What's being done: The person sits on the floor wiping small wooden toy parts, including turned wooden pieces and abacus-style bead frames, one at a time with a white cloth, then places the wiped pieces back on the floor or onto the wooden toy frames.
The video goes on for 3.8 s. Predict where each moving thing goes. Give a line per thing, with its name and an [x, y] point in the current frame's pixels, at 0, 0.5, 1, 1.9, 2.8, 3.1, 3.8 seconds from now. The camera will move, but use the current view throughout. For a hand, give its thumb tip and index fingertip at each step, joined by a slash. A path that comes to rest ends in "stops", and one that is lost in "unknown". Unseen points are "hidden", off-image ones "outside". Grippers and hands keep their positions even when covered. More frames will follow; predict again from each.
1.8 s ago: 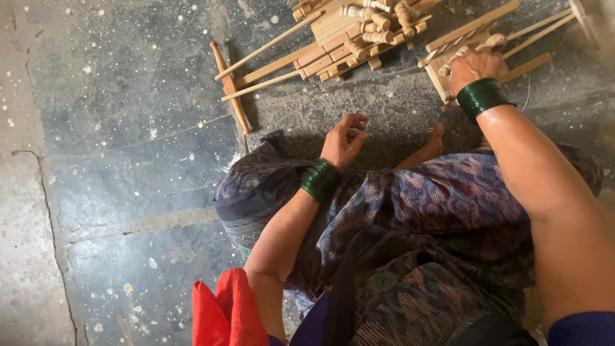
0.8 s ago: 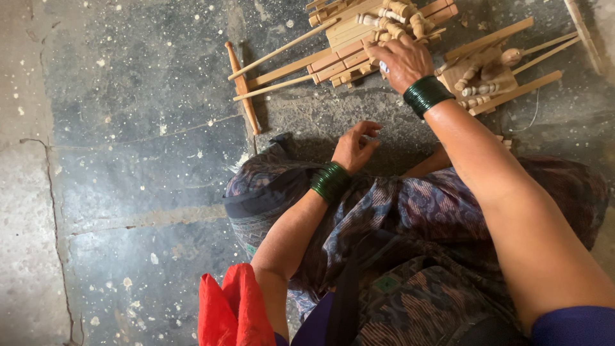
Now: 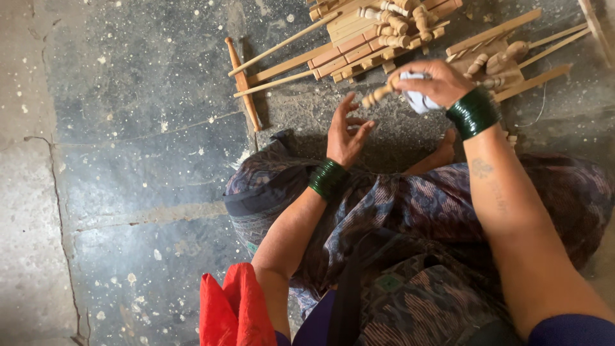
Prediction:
white cloth: [417, 92] [408, 94] [372, 109] [396, 129] [398, 120] [367, 119] [382, 116]
turned wooden peg: [379, 93] [377, 108] [377, 111] [376, 115] [378, 132] stops
left hand: [371, 124]/[352, 96] [367, 119]/[372, 104] [365, 115]/[373, 107] [361, 114]/[362, 108] [388, 146]/[373, 111] [380, 142]/[358, 101] [385, 150]/[362, 100]
right hand: [402, 87]/[395, 85] [412, 64]/[406, 60] [361, 104]/[364, 96] [388, 104]/[379, 111] [398, 94]/[395, 93] [363, 127]/[366, 109] [383, 119]/[377, 108]

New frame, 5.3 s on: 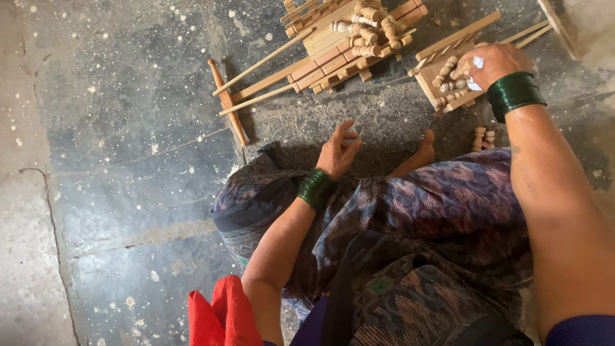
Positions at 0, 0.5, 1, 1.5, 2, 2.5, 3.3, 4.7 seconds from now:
white cloth: [476, 73] [470, 66] [483, 66] [465, 73] [421, 56] [406, 52] [427, 68] [366, 111]
turned wooden peg: [390, 32] [390, 32] [390, 32] [390, 32] [390, 32] [394, 28] [392, 59] [353, 127]
left hand: [359, 142]/[351, 120] [359, 143]/[355, 121] [360, 146]/[359, 123] [361, 148]/[361, 125] [365, 150]/[366, 126] [369, 151]/[370, 128] [366, 140]/[361, 118] [353, 127]/[355, 127]
right hand: [469, 67]/[463, 61] [463, 70]/[460, 59] [480, 68]/[482, 56] [466, 83]/[456, 73] [414, 53]/[409, 37] [403, 46]/[401, 42] [416, 53]/[416, 45] [367, 102]/[365, 102]

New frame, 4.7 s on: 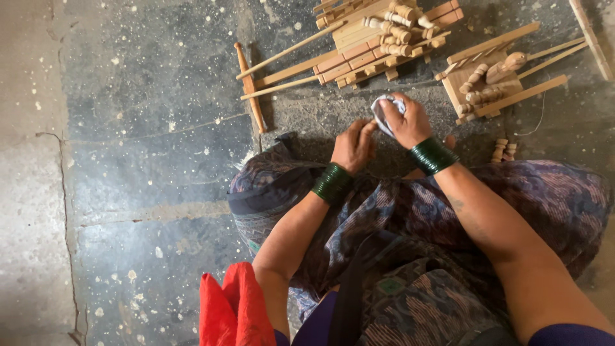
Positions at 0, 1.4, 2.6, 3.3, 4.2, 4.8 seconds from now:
white cloth: [384, 111] [384, 120] [378, 126] [380, 124] [390, 110] [392, 133]
left hand: [370, 126]/[371, 126] [357, 120]/[366, 144] [362, 119]/[365, 117] [369, 126]/[355, 105] [386, 149]/[367, 101] [369, 130]/[348, 101]
right hand: [387, 102]/[384, 102] [373, 127]/[373, 113] [369, 129]/[366, 111] [377, 130]/[375, 113] [388, 116]/[387, 105] [375, 135]/[368, 120]

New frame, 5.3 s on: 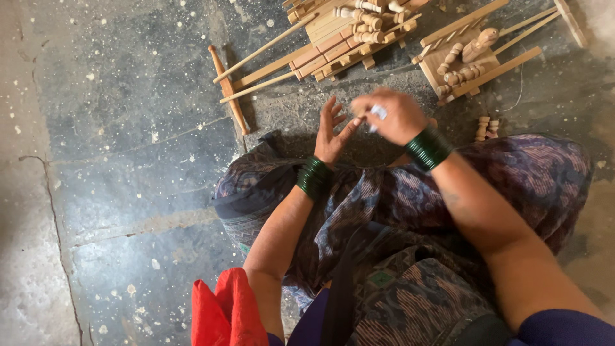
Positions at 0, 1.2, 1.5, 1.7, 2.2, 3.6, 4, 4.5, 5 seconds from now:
white cloth: [377, 114] [453, 62] [456, 58] [504, 39] [490, 52] [444, 64] [460, 54] [484, 54] [470, 54]
turned wooden peg: [359, 107] hidden hidden [465, 72] stops
large turned wooden figure: [480, 45] [480, 45] [480, 45] [480, 45] [483, 41] [485, 30] stops
left hand: [358, 123]/[332, 97] [355, 131]/[352, 112] [354, 131]/[351, 111] [355, 131]/[353, 112] [353, 135]/[353, 115] [357, 139]/[358, 118] stops
right hand: [361, 114]/[353, 106] [458, 65]/[459, 61] [452, 64]/[448, 52] [488, 36]/[485, 30] [474, 41]/[490, 18] [443, 72]/[444, 53] [443, 52]/[450, 46] [468, 54]/[472, 44] [468, 67]/[466, 51]

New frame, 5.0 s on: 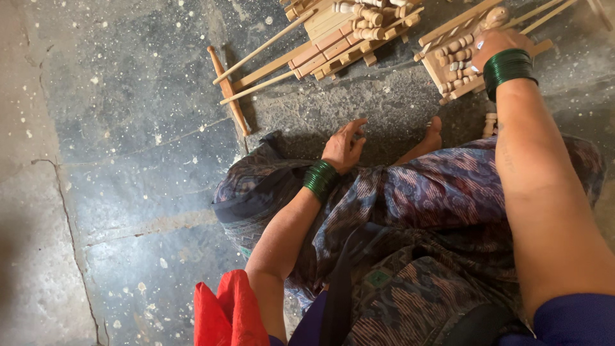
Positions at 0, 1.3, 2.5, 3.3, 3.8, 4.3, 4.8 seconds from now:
white cloth: [480, 44] [398, 33] [393, 84] [383, 104] [379, 105] [392, 94] [376, 117]
turned wooden peg: [369, 34] [375, 33] [364, 108] [359, 113] [358, 110] [361, 101] [372, 101]
left hand: [362, 140]/[364, 118] [374, 140]/[377, 118] [359, 122]/[356, 109] [357, 115]/[355, 110] [353, 115]/[353, 108] [341, 108]/[354, 111] [352, 112]/[365, 120]
right hand: [477, 59]/[475, 41] [389, 33]/[382, 18] [395, 61]/[387, 59] [370, 98]/[369, 95] [370, 96]/[369, 97] [382, 88]/[375, 77] [365, 116]/[357, 104]

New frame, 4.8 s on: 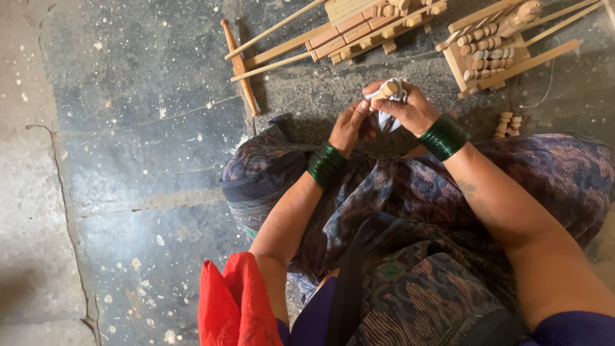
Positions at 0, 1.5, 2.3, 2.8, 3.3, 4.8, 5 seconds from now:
white cloth: [388, 108] [388, 98] [387, 97] [395, 99] [398, 91] [396, 96] [401, 99]
turned wooden peg: [386, 91] [381, 91] [367, 98] [374, 98] [376, 97] [372, 96] [362, 91]
left hand: [362, 102]/[374, 111] [370, 113]/[352, 91] [355, 102]/[356, 95] [359, 97]/[363, 99] [368, 107]/[365, 101] [346, 97]/[355, 102] [337, 95]/[347, 96]
right hand: [377, 106]/[369, 93] [373, 102]/[372, 93] [373, 100]/[378, 88] [390, 84]/[382, 89] [392, 81]/[385, 89] [391, 79]/[384, 72] [396, 88]/[390, 84]

